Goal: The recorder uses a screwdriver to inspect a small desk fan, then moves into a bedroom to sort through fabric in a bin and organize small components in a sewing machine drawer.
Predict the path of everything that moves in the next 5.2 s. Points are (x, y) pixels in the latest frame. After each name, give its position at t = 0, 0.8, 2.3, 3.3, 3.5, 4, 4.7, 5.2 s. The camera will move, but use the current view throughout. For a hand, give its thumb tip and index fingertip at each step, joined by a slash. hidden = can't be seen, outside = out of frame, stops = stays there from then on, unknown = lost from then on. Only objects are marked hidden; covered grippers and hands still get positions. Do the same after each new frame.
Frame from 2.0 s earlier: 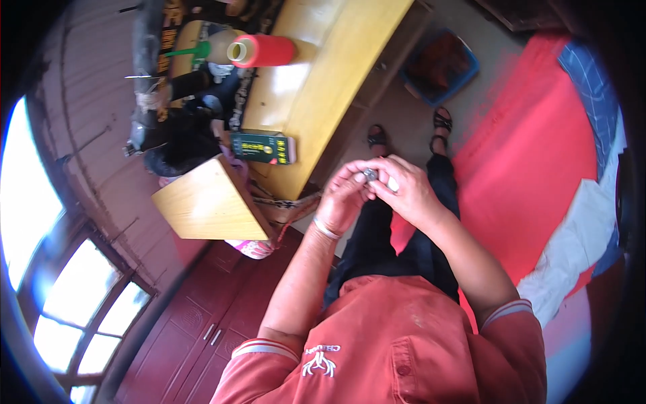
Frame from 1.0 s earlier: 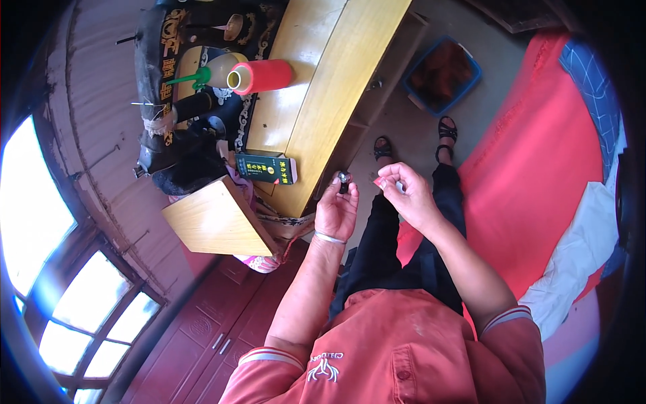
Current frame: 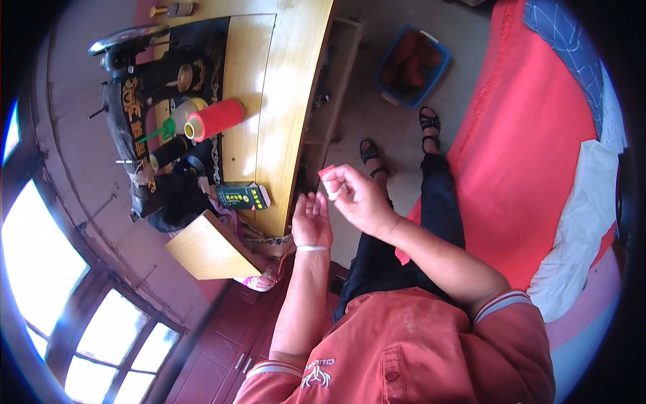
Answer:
small white bottle with red cap: (330, 180) (311, 159) (317, 151) (314, 163) (314, 164) (301, 163) (310, 162) (311, 164)
round metal bobbin case: (321, 99) (321, 99) (362, 152) hidden hidden hidden hidden hidden
left hand: (300, 198)/(302, 192) (307, 190)/(321, 178) (307, 157)/(311, 155) (313, 167)/(316, 174) (312, 168)/(315, 175) (306, 166)/(311, 175) (312, 166)/(314, 166) (310, 171)/(310, 171)
right hand: (334, 191)/(327, 181) (314, 165)/(318, 151) (364, 149)/(353, 137) (327, 102)/(331, 94) (325, 101)/(331, 95) (319, 134)/(318, 119) (349, 142)/(345, 128) (336, 118)/(327, 106)

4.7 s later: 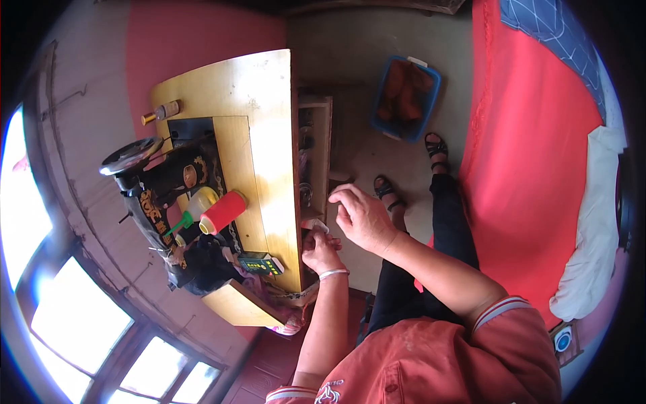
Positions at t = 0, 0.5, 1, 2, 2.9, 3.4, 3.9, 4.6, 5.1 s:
small black screwdriver: hidden hidden hidden (371, 202) (381, 214) (382, 209) (351, 173) (317, 234) (284, 350)
left hand: (318, 229)/(320, 227) (318, 232)/(318, 232) (329, 225)/(322, 224) (346, 208)/(342, 195) (346, 220)/(352, 213) (332, 237)/(342, 235) (319, 240)/(314, 230) (340, 278)/(341, 267) (261, 347)/(257, 336)
right hand: (343, 210)/(336, 199) (326, 192)/(317, 182) (332, 171)/(328, 168) (393, 203)/(384, 195) (401, 217)/(394, 209) (397, 215)/(393, 211) (353, 187)/(352, 183) (326, 246)/(325, 240) (302, 351)/(297, 349)

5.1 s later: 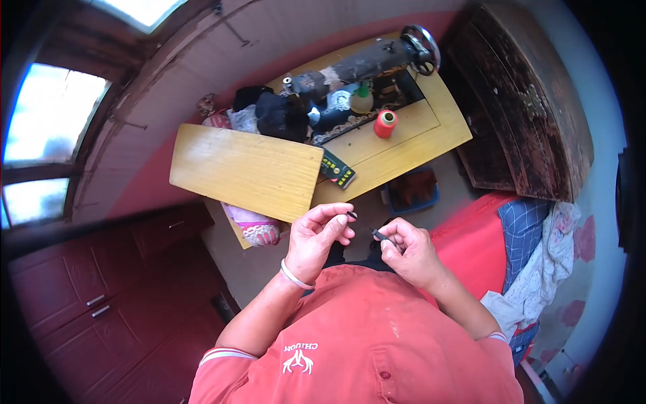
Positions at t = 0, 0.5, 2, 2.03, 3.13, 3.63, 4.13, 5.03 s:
small black screwdriver: (376, 233) (310, 252) (215, 363) (214, 363) (196, 379) outside outside outside
left hand: (343, 218)/(348, 207) (279, 257)/(283, 249) (214, 370)/(218, 368) (213, 369)/(217, 366) (202, 387)/(200, 382) outside outside outside
right hand: (386, 244)/(382, 240) (326, 254)/(326, 256) (214, 363)/(224, 362) (212, 363)/(222, 362) (193, 380)/(196, 378) outside outside/(295, 403) outside

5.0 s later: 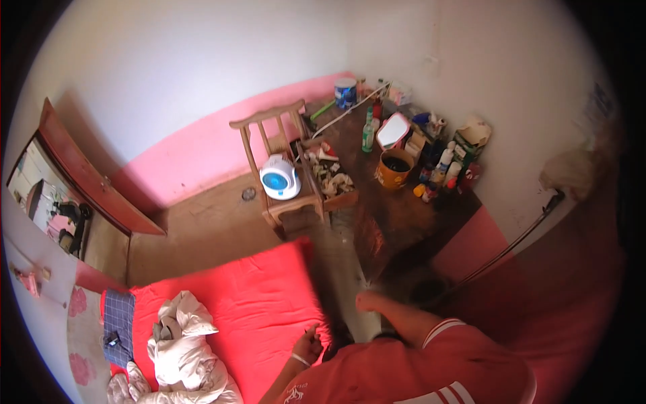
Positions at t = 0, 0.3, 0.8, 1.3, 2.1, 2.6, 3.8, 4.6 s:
small black screwdriver: (313, 331) (291, 289) (268, 262) hidden hidden hidden hidden hidden
cluttered dark wooden desk drawer: (330, 173) (330, 173) (330, 173) (324, 173) (313, 175) (313, 178) (316, 176) (322, 178)
left hand: (312, 327)/(318, 324) (289, 289)/(294, 286) (269, 261)/(271, 261) (275, 206)/(276, 210) (294, 180)/(290, 193) (299, 191)/(294, 199) (311, 216)/(304, 220) (269, 183)/(269, 168)
right hand: (360, 305)/(359, 307) (354, 293)/(358, 297) (319, 205)/(319, 203) (313, 201)/(318, 195) (296, 205)/(299, 206) (294, 206)/(297, 207) (297, 202)/(304, 195) (301, 205)/(309, 200)

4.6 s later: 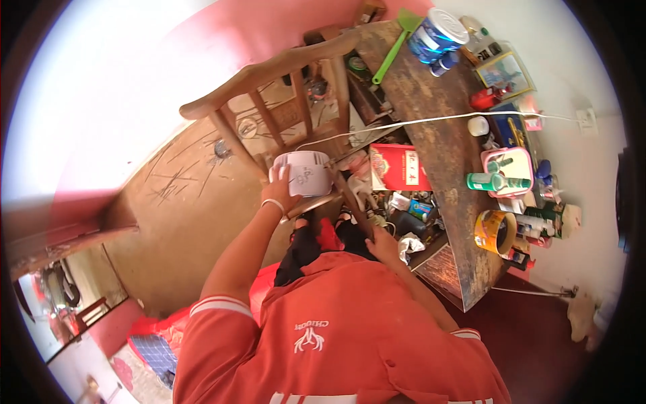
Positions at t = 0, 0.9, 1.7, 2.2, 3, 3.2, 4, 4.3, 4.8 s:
small black screwdriver: hidden hidden hidden (250, 174) (472, 42) (498, 54) (482, 44) hidden hidden
white and blue desk fan: (304, 175) (299, 186) (262, 218) (284, 195) (412, 99) (424, 93) (447, 92) (446, 96) (458, 103)
left hand: (298, 197)/(288, 165) (298, 197)/(293, 174) (249, 256)/(250, 246) (262, 222)/(244, 184) (457, 71)/(457, 58) (486, 82)/(481, 75) (488, 73)/(475, 60) (453, 59)/(437, 53) (424, 96)/(431, 71)
right hand: (365, 240)/(372, 225) (365, 243)/(370, 228) (365, 244)/(368, 227) (336, 180)/(326, 179) (446, 157)/(427, 151) (449, 141)/(431, 140) (418, 160)/(409, 155) (412, 174)/(403, 170) (413, 198)/(405, 196)

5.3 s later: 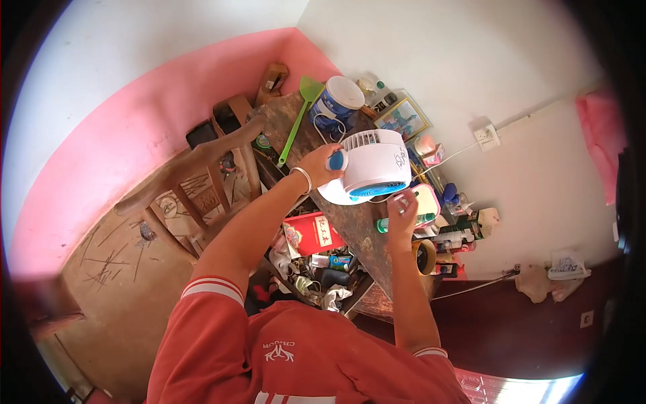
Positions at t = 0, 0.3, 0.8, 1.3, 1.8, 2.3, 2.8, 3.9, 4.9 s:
white and blue desk fan: (369, 167) (371, 164) (371, 164) (371, 178) (366, 180) (380, 185) (376, 185) (371, 181) (350, 145)
left hand: (341, 175)/(339, 145) (339, 172)/(340, 146) (333, 178)/(336, 148) (340, 210)/(339, 182) (347, 228)/(357, 212) (370, 230)/(386, 209) (371, 226)/(365, 209) (351, 219)/(345, 195) (320, 170)/(318, 139)
right hand: (391, 201)/(406, 192) (383, 194)/(411, 173) (372, 193)/(410, 172) (399, 202)/(422, 186) (411, 198)/(421, 181) (435, 193)/(427, 185) (431, 200)/(428, 189) (414, 208)/(423, 195) (295, 293)/(295, 286)

